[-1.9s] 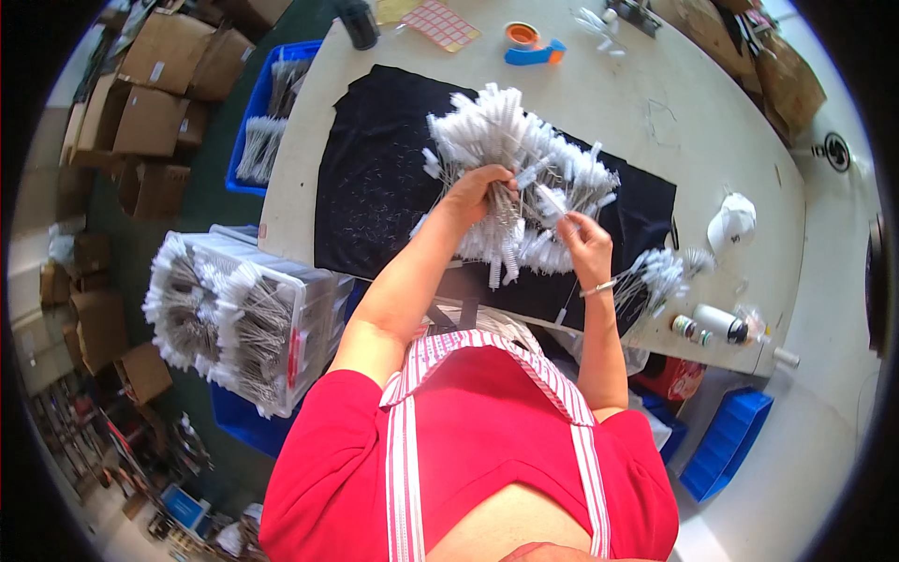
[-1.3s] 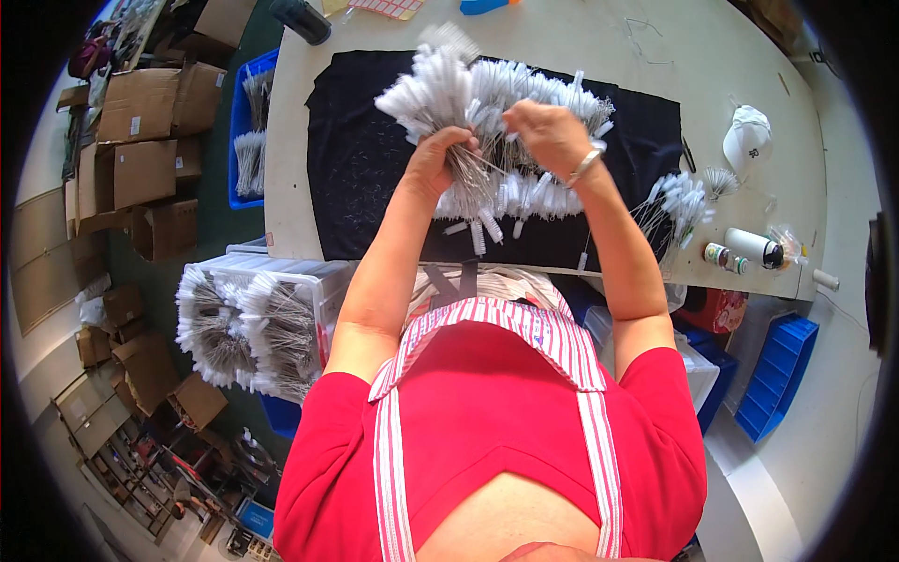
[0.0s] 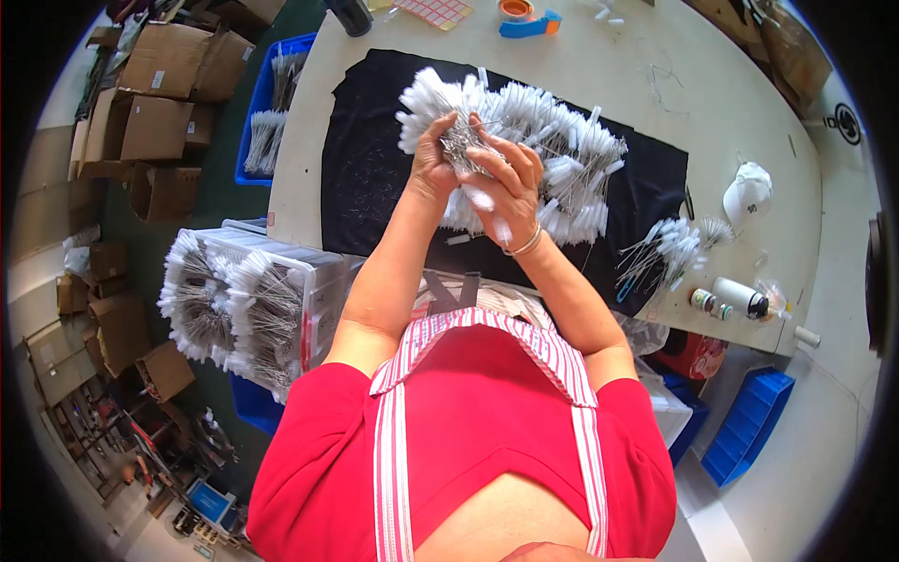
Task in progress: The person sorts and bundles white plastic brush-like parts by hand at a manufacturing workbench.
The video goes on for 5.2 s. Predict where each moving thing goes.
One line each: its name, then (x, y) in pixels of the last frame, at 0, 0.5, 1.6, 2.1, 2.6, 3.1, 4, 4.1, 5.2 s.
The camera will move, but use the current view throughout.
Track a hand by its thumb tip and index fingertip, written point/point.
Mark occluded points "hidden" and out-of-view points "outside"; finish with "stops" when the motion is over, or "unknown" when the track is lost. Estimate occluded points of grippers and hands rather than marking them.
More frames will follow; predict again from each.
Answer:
fan-shaped bundle of white wire brushes: (447, 119) (447, 119) (443, 113) (440, 121) (399, 105) (479, 176) (442, 195) (435, 194) (324, 172)
small bunch of white wire brushes: (486, 208) (634, 162) (664, 262) (522, 195) (571, 245) (543, 130) hidden hidden hidden
left hand: (450, 113)/(470, 113) (449, 102)/(460, 102) (473, 102)/(475, 104) (488, 126)/(462, 116) (443, 113)/(434, 107) (499, 221)/(507, 199) (465, 226)/(478, 221) (458, 224)/(471, 218) (352, 153)/(354, 153)
right hand: (462, 200)/(468, 172) (625, 148)/(617, 137) (652, 247)/(645, 226) (513, 197)/(518, 188) (561, 256)/(577, 249) (529, 151)/(538, 149) (488, 140)/(492, 136) (497, 137)/(500, 132) (318, 165)/(327, 146)

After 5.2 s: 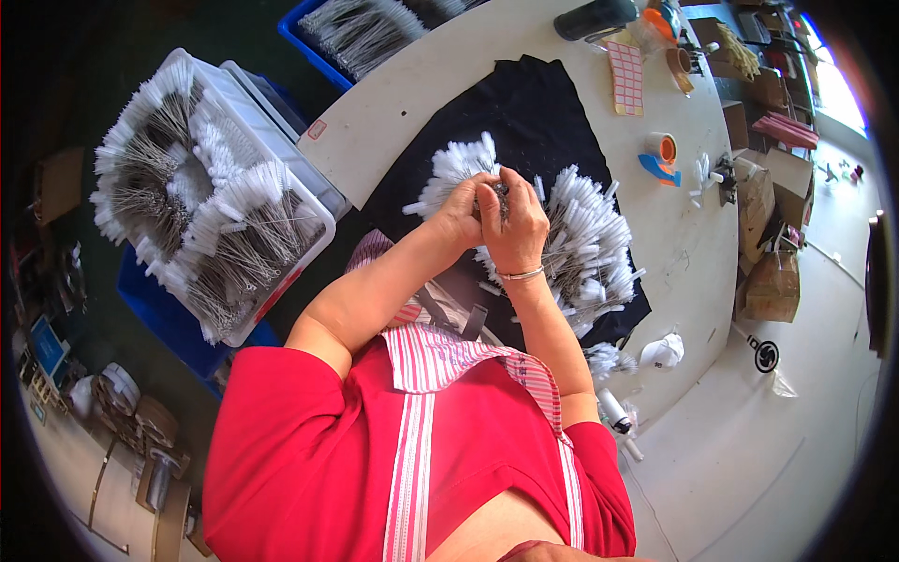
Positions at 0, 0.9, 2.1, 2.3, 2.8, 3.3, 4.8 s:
fan-shaped bundle of white wire brushes: (464, 176) (450, 162) (467, 195) (484, 206) (500, 223) (529, 237) (522, 196)
left hand: (495, 173)/(500, 179) (483, 176)/(491, 181) (473, 239)/(487, 244) (482, 281)/(491, 266) (481, 292)/(491, 275) (510, 315)/(523, 279) (497, 264)/(511, 239)
right hand: (487, 187)/(506, 172) (462, 173)/(475, 170) (456, 240)/(475, 221) (515, 242)/(521, 235) (655, 285)/(651, 276) (600, 271)/(592, 271) (697, 339)/(688, 338)

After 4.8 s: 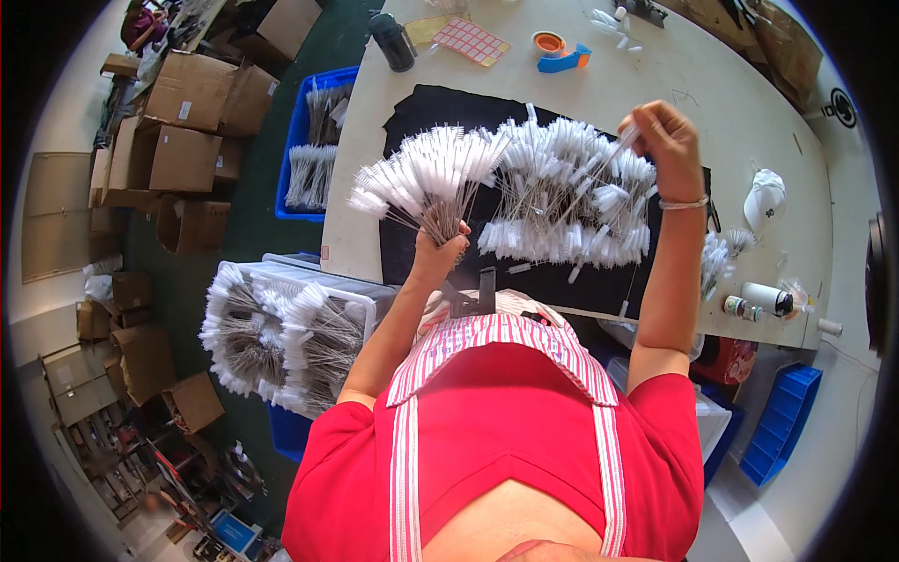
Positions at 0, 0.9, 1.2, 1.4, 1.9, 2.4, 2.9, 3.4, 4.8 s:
fan-shaped bundle of white wire brushes: (428, 183) (505, 176) (503, 180) (500, 184) (494, 186) (485, 188) (411, 194) (416, 201) (457, 202)
single white wire brush: (615, 149) (622, 228) (609, 222) (605, 221) (649, 262) (679, 246) stops
left hand: (464, 239)/(457, 215) (524, 245)/(523, 217) (530, 245)/(525, 229) (526, 244)/(522, 235) (516, 245)/(514, 225) (521, 252)/(511, 225) (457, 240)/(457, 221) (441, 231)/(443, 219) (482, 246)/(484, 222)
right hand: (637, 110)/(632, 122) (605, 253)/(596, 250) (595, 250)/(588, 248) (594, 245)/(587, 244) (643, 264)/(634, 270) (574, 211)/(570, 201) (464, 189)/(461, 190) (454, 202)/(454, 200) (464, 215)/(471, 214)

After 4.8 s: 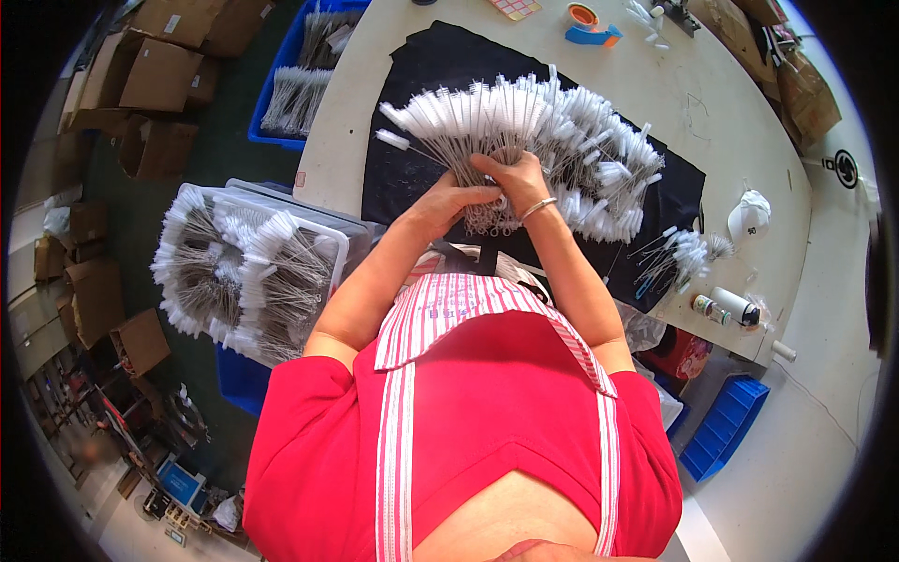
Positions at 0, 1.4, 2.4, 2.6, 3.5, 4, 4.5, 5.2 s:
fan-shaped bundle of white wire brushes: (471, 140) (413, 123) (374, 134) (385, 136) (463, 134) (468, 121) (498, 115) (469, 114)
left hand: (491, 192)/(494, 168) (459, 151)/(464, 137) (395, 129)/(414, 122) (428, 147)/(447, 146) (472, 215)/(469, 174) (466, 192)/(449, 163) (497, 195)/(488, 176) (487, 174)/(467, 157)
right hand: (477, 155)/(481, 157) (441, 134)/(457, 137) (386, 135)/(405, 138) (407, 161)/(421, 143) (475, 149)/(462, 147) (492, 158)/(481, 129) (477, 144)/(462, 125) (514, 111)/(498, 116)

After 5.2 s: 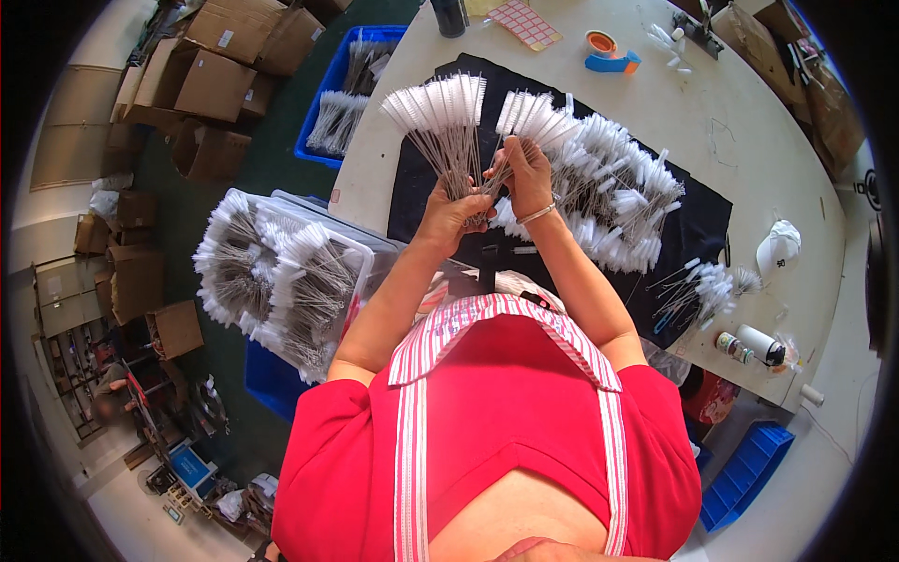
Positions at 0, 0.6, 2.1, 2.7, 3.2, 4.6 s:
fan-shaped bundle of white wire brushes: (464, 140) (466, 136) (429, 105) stops
bundle of white wire brushes: hidden hidden (553, 152) (553, 152) (552, 149) (535, 138)
left hand: (487, 197)/(471, 182) (494, 200)/(475, 178) (434, 139)/(406, 111) (437, 131)/(400, 107) (559, 173)/(529, 171) (531, 166)/(521, 168)
right hand: (514, 138)/(502, 144) (487, 151)/(484, 146) (482, 196)/(481, 196) (566, 233)/(566, 232) (548, 185)/(552, 194) (555, 167)/(558, 154)

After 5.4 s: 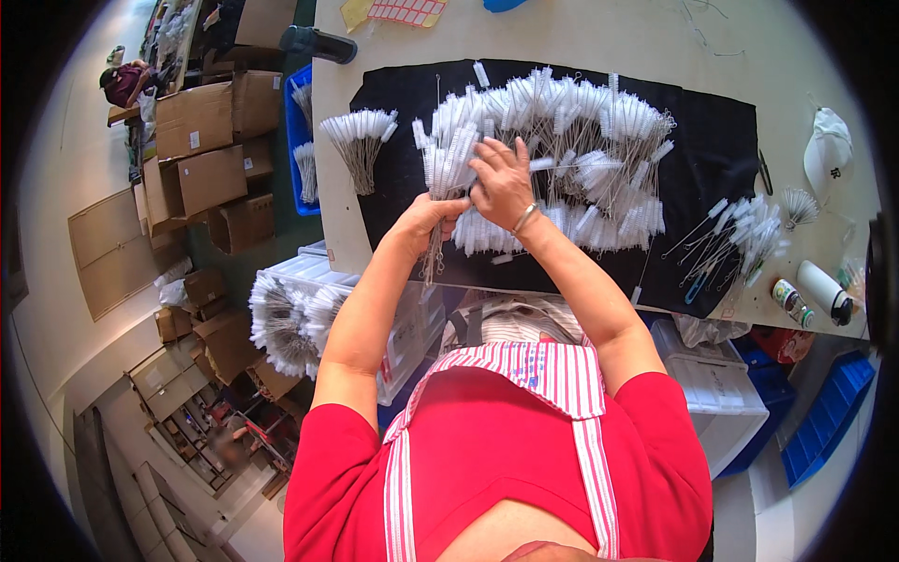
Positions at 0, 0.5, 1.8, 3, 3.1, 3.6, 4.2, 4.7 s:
bundle of white wire brushes: (447, 176) (442, 190) (368, 224) (373, 221) (365, 218) (326, 276) (370, 241) (372, 254)
left hand: (466, 204)/(460, 202) (460, 226)/(459, 216) (402, 256)/(405, 249) (401, 250)/(410, 239) (399, 245)/(408, 239) (381, 236)/(388, 234) (396, 202)/(403, 197) (427, 218)/(438, 214)
right hand: (480, 185)/(476, 168) (486, 190)/(489, 196) (513, 159)/(502, 156) (414, 198)/(425, 207) (392, 205)/(416, 206) (321, 287)/(323, 266) (364, 217)/(382, 214) (367, 265)/(375, 244)

